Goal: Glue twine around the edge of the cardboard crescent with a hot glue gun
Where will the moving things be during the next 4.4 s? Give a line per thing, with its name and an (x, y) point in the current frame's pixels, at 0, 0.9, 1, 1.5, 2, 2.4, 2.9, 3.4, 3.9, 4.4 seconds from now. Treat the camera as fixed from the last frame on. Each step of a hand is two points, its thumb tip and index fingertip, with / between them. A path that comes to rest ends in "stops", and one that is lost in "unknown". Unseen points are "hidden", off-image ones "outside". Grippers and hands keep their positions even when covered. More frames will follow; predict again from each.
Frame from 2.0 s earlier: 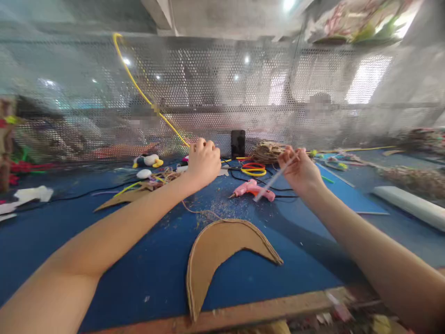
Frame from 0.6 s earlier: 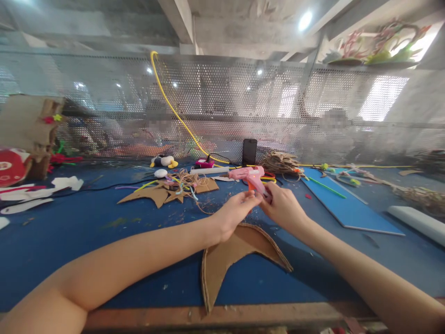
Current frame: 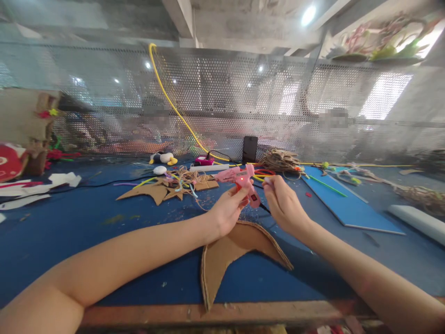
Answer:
pink hot glue gun: (242, 179) (249, 182) (248, 182) (247, 180) (248, 182) (245, 180) (245, 180) (281, 164) (257, 194) (255, 198)
long translucent glue stick: (277, 179) (308, 177) (307, 177) (301, 180) (305, 181) (299, 182) (298, 177) (331, 166) (292, 151) (286, 149)
strand of jute twine: (202, 208) (202, 208) (202, 208) (202, 208) (202, 208) (202, 208) (202, 208) (202, 208) (228, 220) (228, 221)
left hand: (253, 183)/(252, 185) (262, 191)/(260, 198) (263, 191)/(259, 198) (262, 190)/(256, 197) (264, 192)/(256, 202) (257, 188)/(254, 197) (256, 189)/(258, 194) (234, 210)/(242, 211) (229, 219)/(226, 222) (227, 218)/(226, 221)
right hand: (265, 187)/(264, 189) (277, 178)/(269, 175) (275, 178)/(269, 177) (278, 182)/(269, 175) (275, 179)/(269, 178) (266, 188)/(268, 182) (247, 200)/(250, 182) (271, 179)/(280, 178) (263, 203)/(268, 199) (263, 205)/(266, 202)

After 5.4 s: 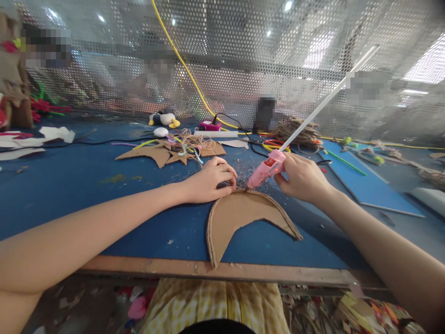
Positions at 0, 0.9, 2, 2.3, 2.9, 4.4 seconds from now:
long translucent glue stick: (329, 98) (347, 73) (294, 156) stops
right hand: (278, 173)/(279, 172) (281, 169)/(283, 165) (267, 185)/(253, 192) (262, 189)/(249, 194) (259, 191)/(247, 195) (255, 191)/(243, 192)

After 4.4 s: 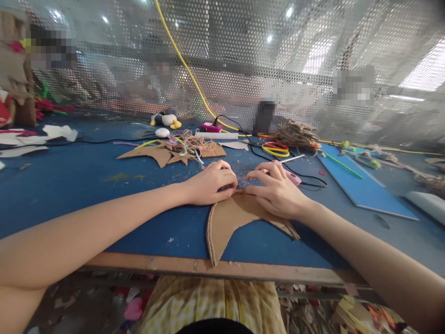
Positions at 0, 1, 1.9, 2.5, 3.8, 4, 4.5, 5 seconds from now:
pink hot glue gun: (282, 173) (282, 173) (282, 173) (282, 173) (282, 173) (282, 173) (282, 173) (273, 169)
right hand: (254, 192)/(242, 193) (256, 182)/(251, 179) (285, 157)/(285, 159) (296, 145)/(288, 161) (273, 171)/(271, 172) (273, 168)/(265, 171) (269, 176)/(262, 176) (271, 173)/(288, 181)

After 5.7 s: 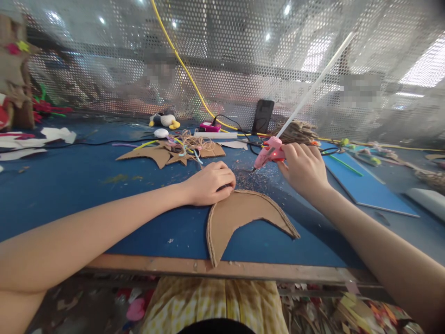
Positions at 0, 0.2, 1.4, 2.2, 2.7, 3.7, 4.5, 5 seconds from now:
pink hot glue gun: (271, 151) (272, 152) (255, 167) (254, 167) (257, 167) (273, 154) (280, 169) (280, 169)
long translucent glue stick: (315, 85) (314, 85) (297, 105) (298, 101) (304, 91) (303, 114) (297, 158) (297, 158)
right hand: (279, 160)/(280, 153) (282, 158)/(281, 153) (265, 173)/(264, 171) (267, 170)/(262, 169) (271, 168)/(264, 165) (280, 165)/(281, 153) (264, 180)/(251, 185) (256, 189)/(246, 193)

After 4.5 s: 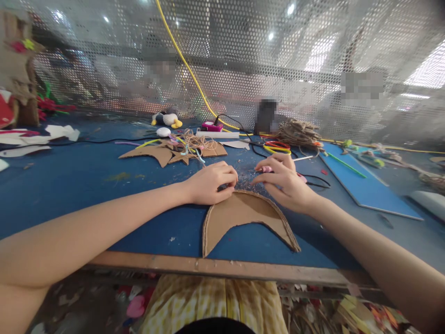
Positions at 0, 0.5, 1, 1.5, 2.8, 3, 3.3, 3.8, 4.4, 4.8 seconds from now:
right hand: (266, 180)/(253, 185) (258, 189)/(247, 193) (257, 190)/(245, 190) (257, 191)/(243, 190) (256, 190)/(244, 190) (257, 188)/(248, 189) (282, 154)/(287, 165) (285, 157)/(285, 158) (270, 169)/(266, 170) (268, 170)/(265, 170)

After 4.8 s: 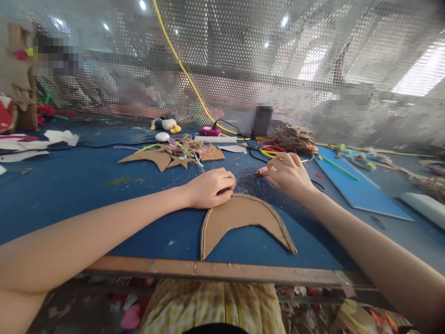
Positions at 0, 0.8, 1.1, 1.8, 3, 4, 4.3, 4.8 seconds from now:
pink hot glue gun: (271, 172) (271, 172) (271, 172) (271, 172) (275, 160) (272, 159) (259, 167) (251, 171)
long translucent glue stick: (306, 161) (306, 161) (306, 161) (306, 161) (304, 132) (313, 110) (298, 113) (289, 117)
right hand: (265, 174)/(262, 174) (266, 174)/(265, 176) (263, 179)/(261, 179) (264, 180)/(267, 181) (278, 167)/(284, 163) (276, 168)/(277, 165) (263, 175)/(264, 171) (260, 177)/(257, 172)

